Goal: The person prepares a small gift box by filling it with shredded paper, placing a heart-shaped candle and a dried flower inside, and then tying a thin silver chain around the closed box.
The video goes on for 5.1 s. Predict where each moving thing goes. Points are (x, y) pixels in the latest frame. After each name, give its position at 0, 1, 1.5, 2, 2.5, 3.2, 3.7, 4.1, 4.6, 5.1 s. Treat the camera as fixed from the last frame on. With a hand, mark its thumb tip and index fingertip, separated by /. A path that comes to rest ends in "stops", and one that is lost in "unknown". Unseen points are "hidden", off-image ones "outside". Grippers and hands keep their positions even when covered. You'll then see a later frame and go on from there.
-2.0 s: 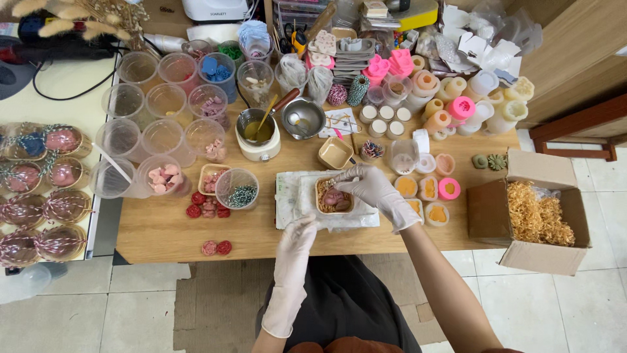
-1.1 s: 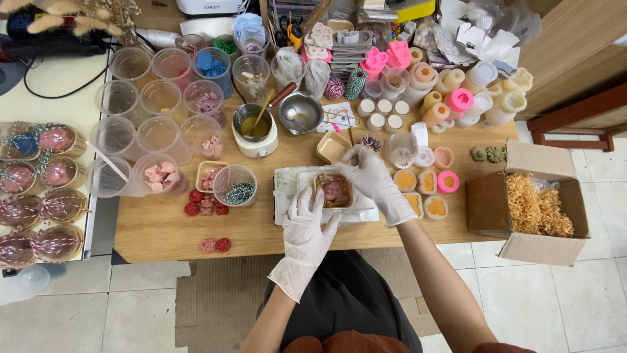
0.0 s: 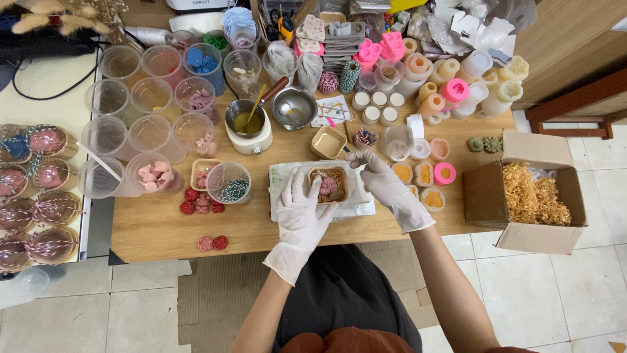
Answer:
clear plastic lid: (397, 143) (397, 143) (397, 143) (397, 143) (397, 143) (397, 143) (397, 143) (401, 137) (384, 170) (326, 179)
left hand: (335, 205)/(318, 178) (315, 202)/(306, 190) (319, 198)/(303, 182) (320, 194)/(304, 177) (318, 190)/(314, 182) (311, 190)/(309, 179) (300, 221)/(297, 207) (312, 218)/(311, 204) (304, 201)/(297, 186) (298, 188)/(296, 181)
right hand: (364, 173)/(349, 159) (321, 187)/(317, 178) (321, 183)/(319, 177) (321, 186)/(319, 176) (357, 163)/(355, 155) (400, 150)/(403, 139) (400, 148)/(402, 117) (405, 154)/(410, 122) (375, 195)/(374, 147) (330, 203)/(321, 157)

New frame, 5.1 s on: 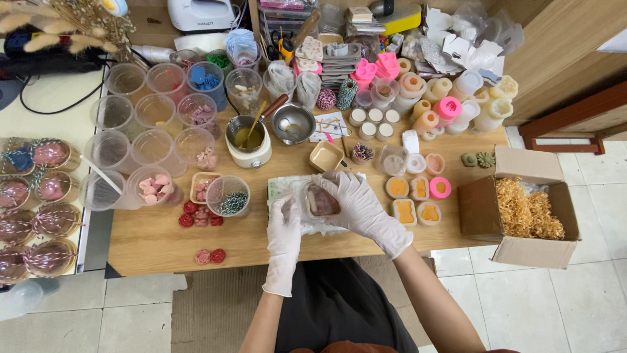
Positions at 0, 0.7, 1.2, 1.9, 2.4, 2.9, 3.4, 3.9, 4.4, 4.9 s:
left hand: (295, 207)/(293, 201) (307, 210)/(304, 199) (306, 210)/(304, 199) (307, 213)/(303, 196) (309, 215)/(305, 197) (310, 215)/(305, 198) (310, 214)/(306, 197) (310, 213)/(305, 197) (224, 197)/(227, 197) (235, 206)/(232, 196)
right hand: (327, 222)/(317, 177) (327, 221)/(316, 179) (324, 219)/(314, 178) (341, 225)/(337, 179) (341, 222)/(337, 180) (348, 215)/(345, 198) (346, 216)/(345, 198) (347, 211)/(346, 193) (372, 201)/(369, 189) (369, 200)/(360, 194)

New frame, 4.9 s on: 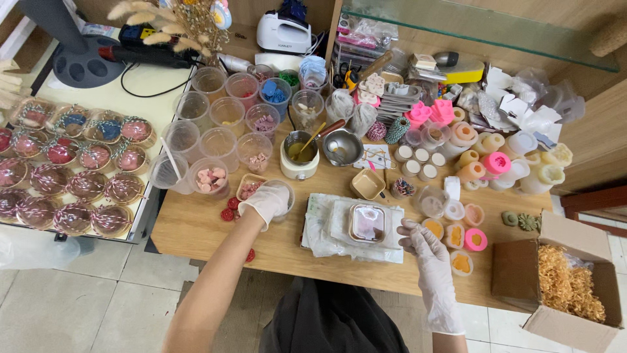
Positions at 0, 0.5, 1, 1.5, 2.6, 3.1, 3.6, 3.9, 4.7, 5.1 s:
green and white twisted string: hidden (288, 189) (315, 192) (371, 219) (403, 243) (413, 233) (414, 254) (400, 267) (361, 255) (383, 253)
left hand: (281, 208)/(280, 198) (286, 180)/(289, 177) (305, 187)/(313, 182) (321, 230)/(331, 237) (347, 238)/(351, 250) (344, 237)/(351, 244) (340, 255)/(341, 261) (319, 269)/(318, 277) (295, 273)/(294, 277) (339, 272)/(337, 249)
right hand: (415, 232)/(406, 224) (399, 231)/(393, 220) (323, 200)/(322, 189) (422, 191)/(421, 183) (480, 235)/(478, 236) (497, 205)/(501, 214) (508, 241)/(517, 243) (488, 255)/(492, 261) (419, 230)/(414, 233) (380, 260)/(377, 260)

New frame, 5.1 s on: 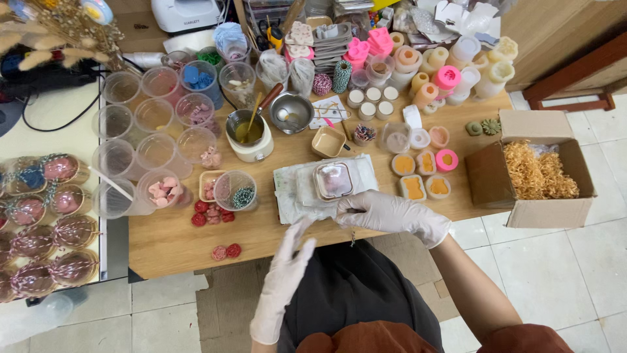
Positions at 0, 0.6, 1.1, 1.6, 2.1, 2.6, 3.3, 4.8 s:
small square kraft gift box: (333, 181) (331, 184) (333, 186) (335, 186) (333, 187) (343, 226) (321, 219) (291, 186)
clear plastic lid: (333, 179) (331, 182) (333, 184) (335, 184) (333, 186) (342, 225) (320, 218) (291, 185)
green and white twisted string: (345, 214) (334, 210) (326, 222) (313, 214) (315, 215) (349, 210) (323, 235) (297, 214)
cream dried flower sprig: hidden hidden hidden hidden hidden (338, 239) (330, 234) (304, 198)
left hand: (311, 247)/(304, 225) (312, 195)/(313, 197) (308, 187)/(306, 188) (336, 171)/(320, 154) (333, 187)/(330, 174) (345, 226)/(352, 217) (322, 222)/(322, 209) (286, 190)/(285, 185)
right hand: (343, 223)/(342, 222) (350, 190)/(350, 190) (346, 182)/(358, 176) (348, 182)/(353, 171) (346, 183)/(348, 176) (359, 210)/(350, 197) (326, 220)/(323, 217) (344, 232)/(347, 220)

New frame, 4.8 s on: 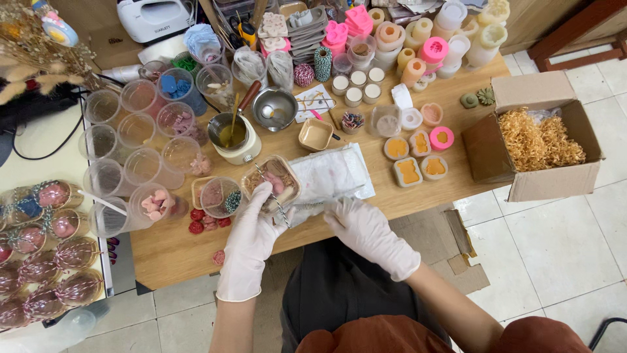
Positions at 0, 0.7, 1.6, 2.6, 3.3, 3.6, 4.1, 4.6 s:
small square kraft gift box: (270, 183) (296, 203) (303, 220) (319, 197) (317, 180) stops
clear plastic lid: (270, 182) (296, 202) (303, 219) (319, 195) (317, 178) stops
green and white twisted string: (281, 211) (301, 223) (311, 214) (322, 195) (320, 176) (321, 176) (319, 177) (326, 165)
cream dried flower sprig: (285, 194) (307, 215) (313, 231) hidden hidden hidden hidden hidden
left hand: (265, 188)/(264, 183) (287, 205)/(293, 199) (296, 219)/(301, 215) (289, 192)/(297, 190) (298, 172)/(298, 165) (280, 184)/(275, 177) (275, 168)/(274, 170) (323, 174)/(324, 163)
right hand: (332, 223)/(335, 210) (313, 211)/(314, 208) (332, 195)/(328, 204) (331, 193)/(333, 188) (347, 175)/(344, 170) (360, 166)/(358, 157) (357, 157)/(358, 152) (330, 167)/(330, 160)

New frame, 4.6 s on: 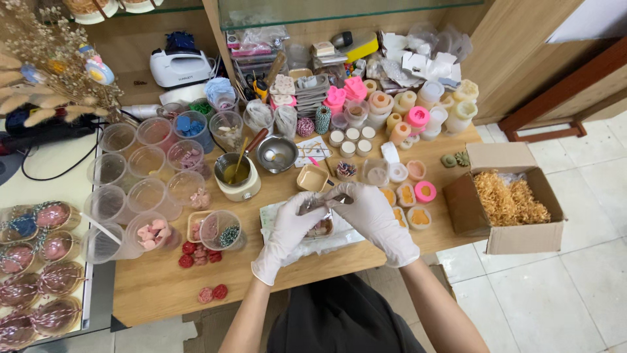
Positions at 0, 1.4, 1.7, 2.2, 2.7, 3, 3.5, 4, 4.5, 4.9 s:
green and white twisted string: (325, 203) (315, 207) (316, 206) (312, 209) stops
left hand: (322, 211)/(323, 201) (311, 205)/(312, 201) (311, 209)/(309, 205) (305, 216)/(306, 209) (290, 228)/(288, 224) (289, 227)/(284, 224) (301, 226)/(291, 214) (305, 225)/(295, 207) (297, 224)/(290, 212) (298, 226)/(294, 225)
right hand: (329, 204)/(329, 198) (322, 224)/(322, 219) (326, 198)/(315, 193) (326, 208)/(326, 207) (338, 196)/(339, 197) (339, 200)/(338, 201) (323, 198)/(323, 183) (315, 240)/(312, 197) (321, 212)/(317, 189) (328, 212)/(327, 205)

